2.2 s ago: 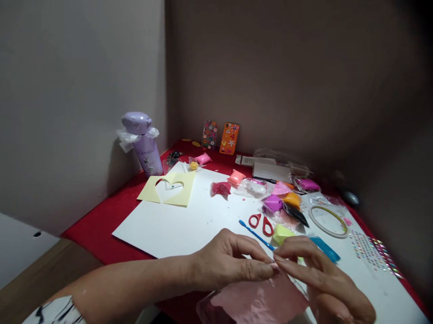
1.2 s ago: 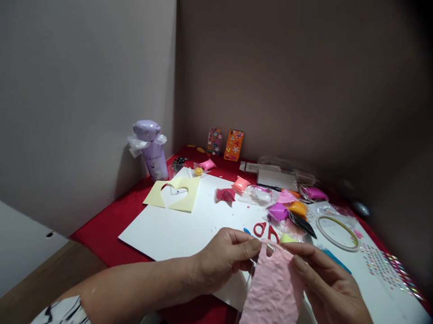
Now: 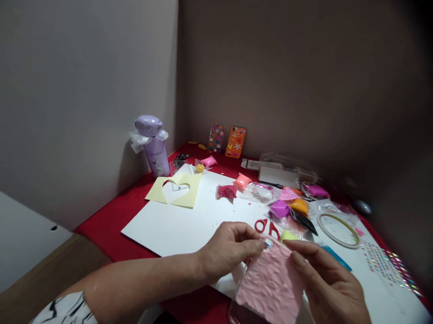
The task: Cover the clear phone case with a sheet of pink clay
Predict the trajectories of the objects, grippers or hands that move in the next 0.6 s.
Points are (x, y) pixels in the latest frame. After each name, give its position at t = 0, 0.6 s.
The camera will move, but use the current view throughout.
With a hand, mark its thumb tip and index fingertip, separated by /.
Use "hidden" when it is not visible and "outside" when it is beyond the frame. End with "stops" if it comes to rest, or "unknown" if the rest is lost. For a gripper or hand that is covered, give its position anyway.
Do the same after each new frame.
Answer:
clear phone case with pink clay: (268, 291) (264, 275)
left hand: (275, 243)/(265, 249) (260, 227)/(257, 234)
right hand: (291, 258)/(288, 244) (316, 243)/(302, 229)

